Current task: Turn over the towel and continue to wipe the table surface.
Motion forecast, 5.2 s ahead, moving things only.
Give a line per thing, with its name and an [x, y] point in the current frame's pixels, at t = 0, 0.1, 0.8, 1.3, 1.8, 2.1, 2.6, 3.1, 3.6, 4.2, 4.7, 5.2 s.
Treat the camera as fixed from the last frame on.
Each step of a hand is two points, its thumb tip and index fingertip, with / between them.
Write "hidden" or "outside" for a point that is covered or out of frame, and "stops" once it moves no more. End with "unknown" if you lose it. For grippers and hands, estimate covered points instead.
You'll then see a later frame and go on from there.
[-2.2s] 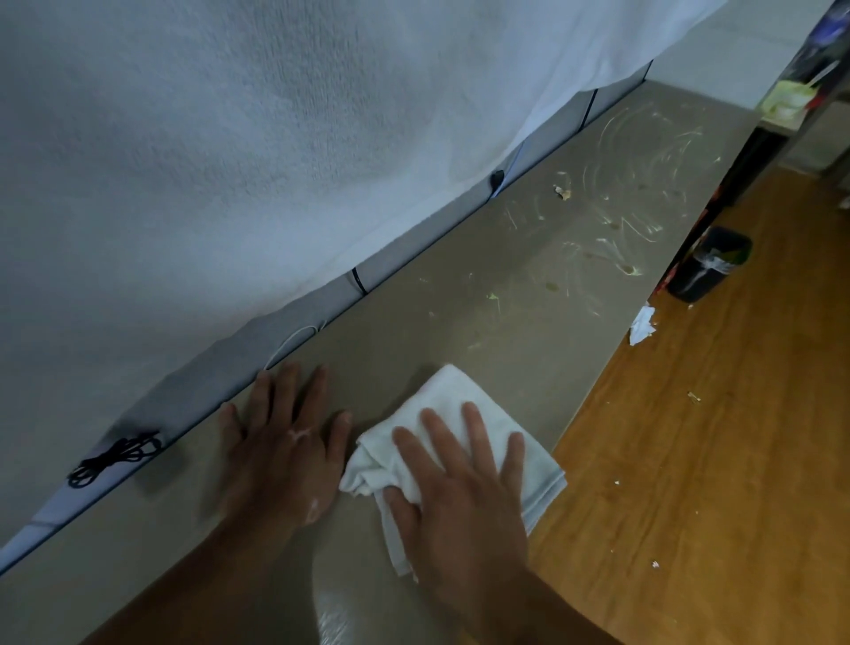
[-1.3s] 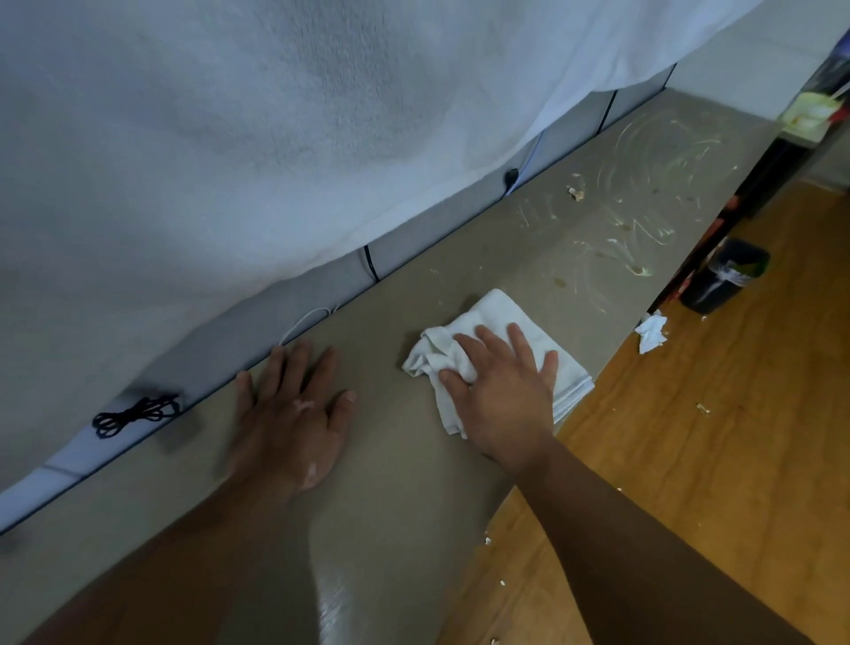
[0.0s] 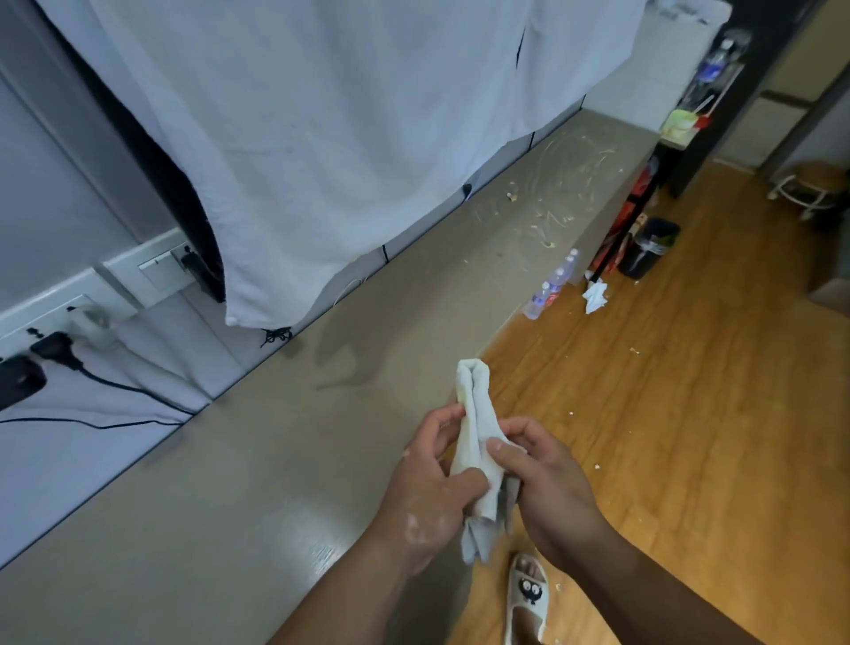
white wiping towel: [481, 459] [502, 443] [627, 328] [551, 312] [504, 312] [492, 318] [453, 319] [429, 283] [467, 236] [465, 324] [526, 252] [495, 292]
left hand: [479, 480]/[472, 411] [491, 458]/[488, 399] [598, 339]/[587, 339] [557, 279]/[545, 299] [504, 327]/[476, 292] [468, 322]/[452, 320] [393, 311]/[378, 313] [382, 298]/[367, 290] [410, 288]/[389, 275] [403, 288]/[389, 281] [429, 275]/[415, 268] [436, 263]/[425, 255]
right hand: [489, 443]/[483, 435] [521, 419]/[513, 416] [608, 273]/[601, 275] [574, 327]/[551, 304] [512, 325]/[516, 300] [489, 314]/[483, 295] [440, 350]/[421, 318] [402, 300]/[397, 273] [436, 238]/[445, 219] [447, 347]/[437, 322] [501, 261]/[504, 245] [471, 303]/[468, 282]

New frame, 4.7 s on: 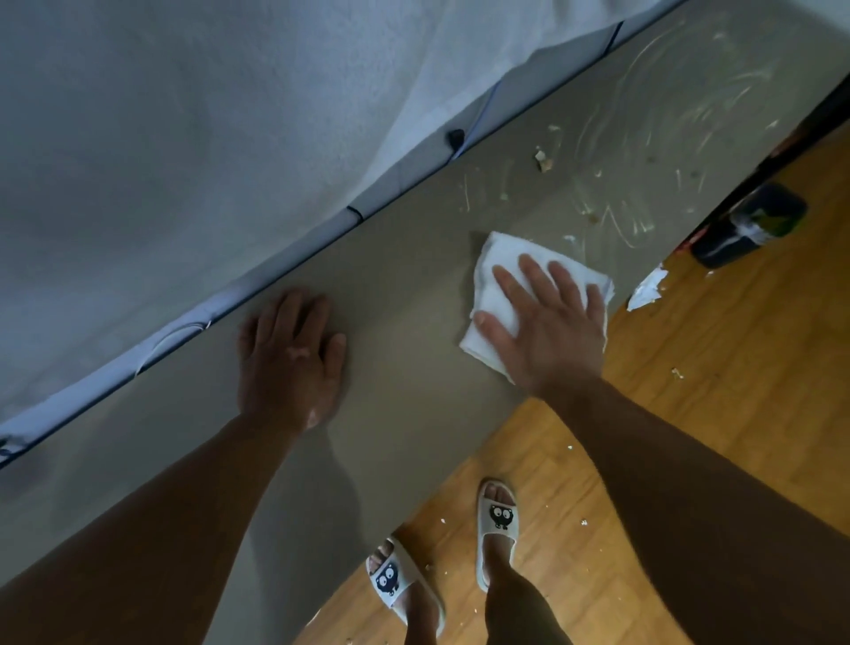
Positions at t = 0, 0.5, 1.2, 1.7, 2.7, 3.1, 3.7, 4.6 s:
white wiping towel: [538, 305] [452, 391] [600, 246] [556, 319] [553, 304] [489, 252] [593, 159] [600, 139]
left hand: [333, 332]/[316, 304] [355, 305]/[344, 276] [389, 284]/[373, 253] [402, 269]/[393, 239] [423, 235]/[399, 211] [420, 225]/[394, 212] [435, 246]/[401, 215] [513, 202]/[481, 173]
right hand: [482, 318]/[501, 275] [396, 414]/[408, 357] [550, 235]/[578, 207] [496, 321]/[518, 283] [497, 308]/[511, 271] [435, 259]/[440, 216] [546, 143]/[565, 123] [558, 118]/[572, 90]

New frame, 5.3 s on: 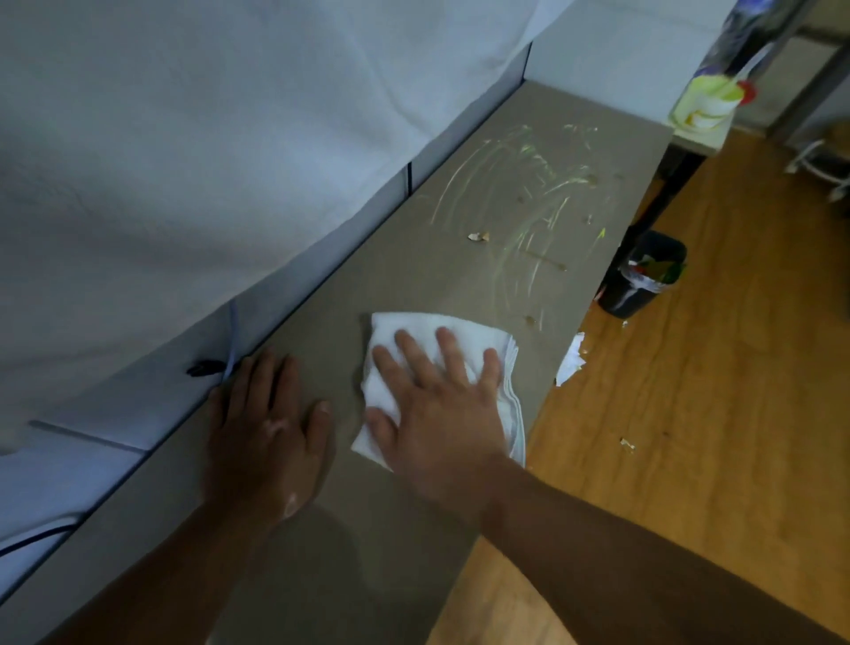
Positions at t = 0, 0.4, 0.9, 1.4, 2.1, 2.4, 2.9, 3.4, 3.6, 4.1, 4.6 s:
white wiping towel: [441, 390] [502, 332] [547, 290] [528, 355] [601, 227] [572, 275] [511, 347] [553, 230] [567, 213] [520, 287] [463, 232]
left hand: [315, 401]/[280, 365] [366, 356]/[338, 325] [377, 348]/[346, 309] [389, 334]/[349, 308] [410, 297]/[371, 269] [411, 292]/[373, 259] [407, 290]/[380, 256] [409, 295]/[379, 265] [409, 290]/[381, 261] [405, 282]/[380, 258] [411, 263]/[383, 227]
right hand: [372, 406]/[382, 349] [447, 332]/[451, 289] [497, 278]/[514, 252] [483, 354]/[493, 320] [574, 211]/[586, 196] [530, 269]/[556, 244] [452, 351]/[459, 318] [505, 224]/[521, 197] [527, 196]/[547, 176] [466, 296]/[473, 270] [412, 231]/[417, 199]

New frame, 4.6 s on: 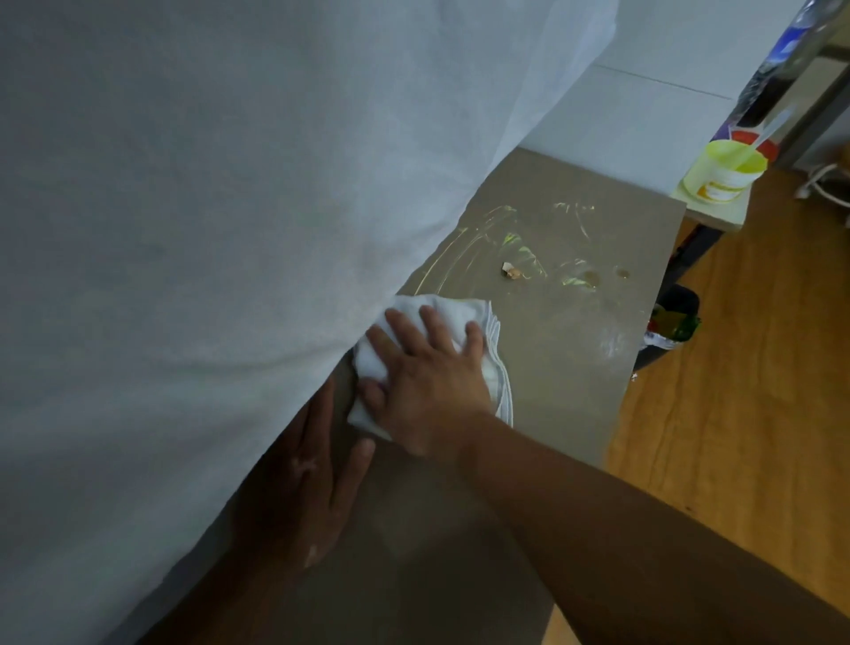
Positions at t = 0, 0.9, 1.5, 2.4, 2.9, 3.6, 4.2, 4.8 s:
white wiping towel: [432, 367] [483, 362] [512, 225] [605, 280] [607, 357] [622, 286] [567, 327] [537, 198]
left hand: [359, 432]/[327, 374] [409, 390]/[360, 339] [458, 351]/[409, 307] [464, 348]/[411, 299] [463, 341]/[413, 294] [494, 306]/[450, 261] [477, 282]/[452, 259] [486, 266]/[464, 235]
right hand: [365, 376]/[374, 322] [418, 387]/[428, 342] [461, 209]/[483, 183] [559, 262]/[571, 231] [573, 340]/[582, 311] [594, 267]/[601, 249] [507, 332]/[512, 304] [496, 180]/[512, 162]

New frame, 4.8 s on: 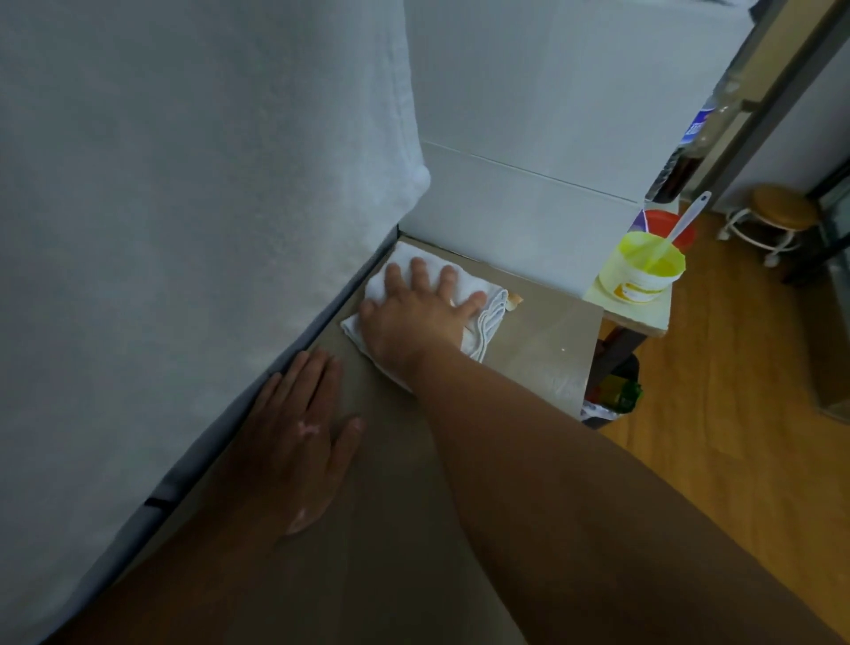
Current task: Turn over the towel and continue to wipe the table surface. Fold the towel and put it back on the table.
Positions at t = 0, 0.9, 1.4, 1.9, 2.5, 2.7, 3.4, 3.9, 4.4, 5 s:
white wiping towel: [426, 309] [541, 428] outside hidden hidden hidden hidden hidden hidden hidden
left hand: [352, 419]/[331, 369] [349, 421]/[332, 390] outside/[309, 572] unknown
right hand: [370, 294]/[395, 264] [502, 403]/[517, 376] outside unknown

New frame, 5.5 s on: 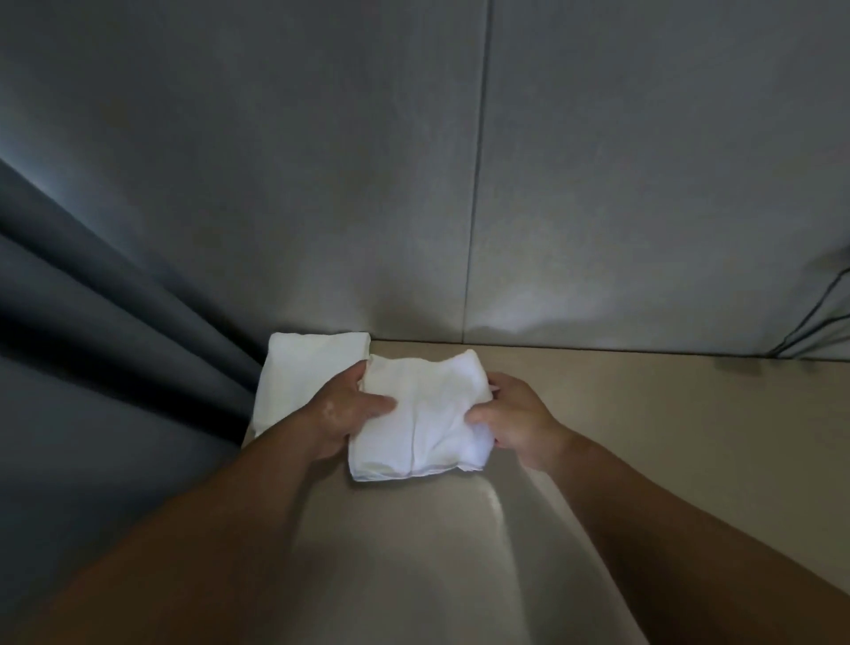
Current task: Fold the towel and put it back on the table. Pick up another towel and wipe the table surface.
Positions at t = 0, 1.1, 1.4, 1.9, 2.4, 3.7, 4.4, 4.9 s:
white wiping towel: [421, 416] [430, 389] stops
folded off-white towel: [305, 382] [318, 390] [318, 390] [307, 531] [307, 452] outside [395, 627] [394, 499]
left hand: [399, 404]/[390, 374] [276, 394]/[276, 360] [277, 398]/[270, 361] [271, 547]/[259, 509] [272, 451]/[271, 404] outside outside/[353, 567] [362, 501]/[355, 452]
right hand: [466, 421]/[462, 390] [280, 387]/[292, 343] [278, 388]/[292, 345] [261, 554]/[282, 502] [271, 453]/[287, 408] outside outside/[379, 579] [369, 509]/[376, 457]

